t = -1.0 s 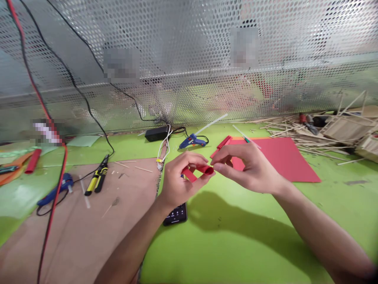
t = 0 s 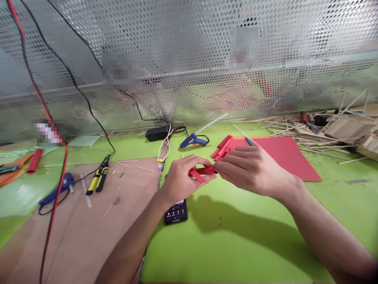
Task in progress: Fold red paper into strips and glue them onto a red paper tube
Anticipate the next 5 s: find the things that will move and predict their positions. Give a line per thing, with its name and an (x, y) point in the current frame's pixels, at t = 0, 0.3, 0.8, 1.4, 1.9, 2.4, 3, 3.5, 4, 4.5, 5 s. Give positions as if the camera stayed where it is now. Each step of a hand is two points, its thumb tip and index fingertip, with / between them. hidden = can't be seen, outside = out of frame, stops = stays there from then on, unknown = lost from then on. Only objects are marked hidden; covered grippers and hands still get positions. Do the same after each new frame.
red paper tube: (201, 171) (200, 170) (198, 170) (197, 177) (197, 171) (161, 182) (174, 147) (188, 156) (190, 168) (183, 167) (182, 166)
red paper strip: (198, 177) (198, 176) (202, 178) (204, 180) (201, 177) (206, 179) (213, 150) (204, 156) (208, 151) (206, 154) (205, 156)
left hand: (213, 174)/(211, 168) (210, 172)/(210, 167) (206, 172)/(211, 170) (211, 178)/(212, 173) (206, 173)/(210, 168) (192, 174)/(204, 170) (187, 150)/(181, 142) (208, 167)/(195, 135) (201, 167)/(202, 148) (201, 166)/(194, 146) (201, 166)/(193, 149)
right hand: (220, 167)/(222, 173) (218, 166)/(221, 172) (213, 169)/(221, 171) (214, 170)/(221, 175) (218, 166)/(221, 171) (204, 179)/(207, 181) (212, 161)/(215, 161) (204, 161)/(204, 162) (204, 164)/(205, 164) (202, 167)/(202, 168) (205, 167)/(203, 150)

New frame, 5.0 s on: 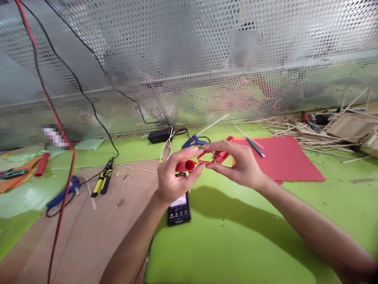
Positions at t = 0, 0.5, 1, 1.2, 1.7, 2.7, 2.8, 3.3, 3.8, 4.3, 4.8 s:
red paper tube: (184, 166) (186, 160) (187, 163) (183, 163) (179, 160) (180, 164) (179, 164) (178, 165) (176, 163) (193, 169) (186, 166)
red paper strip: (207, 156) (217, 158) (209, 160) (203, 158) (205, 162) (205, 165) (205, 165) (204, 166) (201, 162) (207, 161) (204, 171)
left hand: (203, 167)/(195, 150) (196, 164)/(197, 153) (211, 169)/(205, 160) (206, 162)/(201, 159) (204, 160)/(197, 155) (208, 163)/(203, 162) (207, 164)/(203, 162) (201, 163)/(199, 161) (201, 161)/(197, 159) (205, 165)/(207, 164) (212, 168)/(206, 162)
right hand: (207, 168)/(205, 150) (218, 166)/(216, 154) (216, 165)/(211, 164) (210, 173)/(207, 165) (208, 177)/(206, 176) (209, 168)/(208, 173) (210, 169)/(208, 174) (208, 171)/(207, 176) (205, 178)/(204, 178) (214, 161)/(209, 161) (212, 162)/(211, 161)

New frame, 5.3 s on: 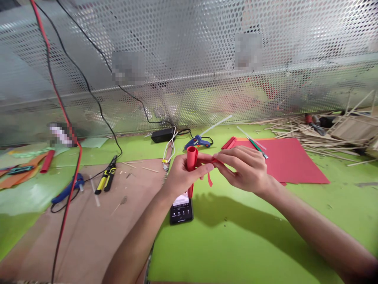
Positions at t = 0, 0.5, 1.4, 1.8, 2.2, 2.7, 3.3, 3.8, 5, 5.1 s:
red paper tube: (191, 166) (191, 166) (195, 169) (194, 168) (194, 169) (194, 162) (169, 154) (153, 151) (166, 146) (175, 148)
red paper strip: (209, 172) (204, 173) (212, 171) (212, 170) (211, 174) (205, 170) (186, 160) (166, 146) (178, 146) (185, 152)
blue hot glue gun: (197, 142) (197, 142) (197, 142) (197, 142) (197, 142) (197, 142) (197, 142) (197, 142) (213, 148) (219, 151)
left hand: (217, 169)/(215, 159) (213, 165)/(215, 161) (214, 160)/(216, 156) (214, 159)/(215, 156) (216, 162)/(213, 164) (213, 164)/(211, 158) (188, 157)/(187, 151) (168, 145)/(163, 144) (179, 144)/(177, 146) (187, 148)/(184, 150)
right hand: (216, 163)/(215, 161) (218, 164)/(213, 164) (219, 161)/(217, 163) (222, 159)/(215, 159) (217, 164)/(215, 162) (217, 161)/(215, 161) (214, 173)/(210, 171) (221, 153)/(218, 153) (209, 156)/(205, 147) (214, 159)/(211, 147)

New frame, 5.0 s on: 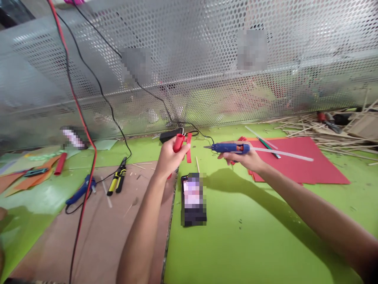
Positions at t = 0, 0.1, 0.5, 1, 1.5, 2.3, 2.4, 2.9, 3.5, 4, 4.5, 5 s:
red paper tube: (177, 147) (186, 149) (193, 153) (193, 154) (187, 151) (176, 147) (176, 146) (188, 157) (218, 168) (208, 176) (194, 166) (201, 160)
red paper strip: (189, 147) (197, 153) (205, 159) (203, 160) (196, 157) (188, 153) (188, 152) (203, 156) (228, 180) (227, 158) (229, 155) (235, 160)
blue hot glue gun: (229, 148) (236, 150) (250, 147) (244, 144) (230, 150) (208, 147) (207, 146) (216, 147) stops
left hand: (191, 144)/(187, 146) (199, 148)/(195, 150) (209, 155)/(206, 152) (207, 155)/(208, 154) (199, 152)/(201, 152) (189, 145)/(191, 143) (190, 145)/(192, 143) (206, 153)/(204, 150) (237, 175)/(234, 171) (212, 147)/(222, 150) (186, 135)/(189, 137) (217, 165)/(212, 155)
right hand: (221, 156)/(216, 147) (227, 158)/(222, 146) (242, 154)/(238, 157) (231, 152)/(230, 152) (219, 159)/(222, 158) (202, 146)/(214, 153) (200, 147)/(213, 152) (228, 156)/(230, 157) (232, 184)/(233, 178) (235, 165)/(239, 164) (234, 161)/(235, 162) (238, 166)/(238, 154)

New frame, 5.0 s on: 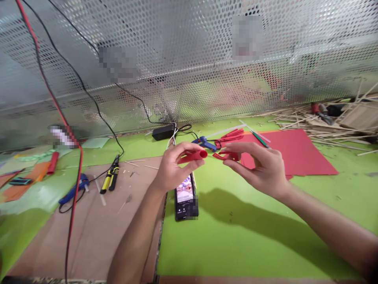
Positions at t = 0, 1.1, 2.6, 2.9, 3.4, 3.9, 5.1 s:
red paper tube: (189, 157) (191, 160) (197, 168) (198, 168) (198, 169) (193, 162) (194, 175)
red paper strip: (222, 156) (219, 158) (219, 160) (224, 163) (223, 163) (220, 160) (217, 162)
blue hot glue gun: (203, 143) (203, 143) (203, 143) (203, 143) (203, 143) (203, 143) (198, 128)
left hand: (205, 161)/(201, 151) (212, 163)/(209, 154) (219, 167)/(217, 166) (218, 167)/(217, 163) (218, 169)/(218, 160) (210, 163)/(211, 158) (207, 172)/(215, 169)
right hand: (225, 162)/(225, 149) (226, 166)/(218, 158) (226, 169)/(218, 166) (223, 169)/(217, 160) (225, 168)/(215, 160) (224, 162)/(220, 157) (198, 135)/(200, 136)

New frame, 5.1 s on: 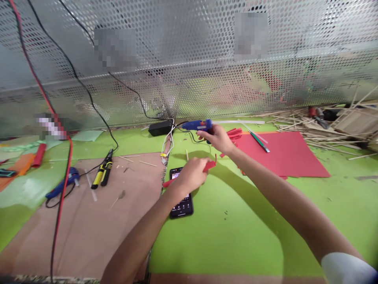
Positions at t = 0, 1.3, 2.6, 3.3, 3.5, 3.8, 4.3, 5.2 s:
red paper tube: (190, 174) (178, 165) (208, 198) (210, 215) (210, 215) (212, 206) (169, 151) (178, 166)
red paper strip: (214, 161) (203, 149) (242, 181) (252, 196) (252, 196) (249, 187) (191, 147) (205, 156)
blue hot glue gun: (197, 125) (242, 143) (211, 170) (217, 181) (217, 181) (217, 172) (232, 149) (246, 149)
left hand: (203, 170)/(212, 167) (201, 150)/(200, 151) (254, 199)/(254, 193) (260, 212)/(265, 211) (255, 211)/(262, 215) (264, 219)/(272, 204) (188, 148)/(189, 151) (203, 157)/(203, 161)
right hand: (196, 133)/(198, 134) (242, 137)/(239, 147) (210, 167)/(205, 167) (216, 170)/(214, 174) (214, 170)/(215, 175) (212, 168)/(213, 166) (222, 163)/(225, 150) (255, 140)/(246, 153)

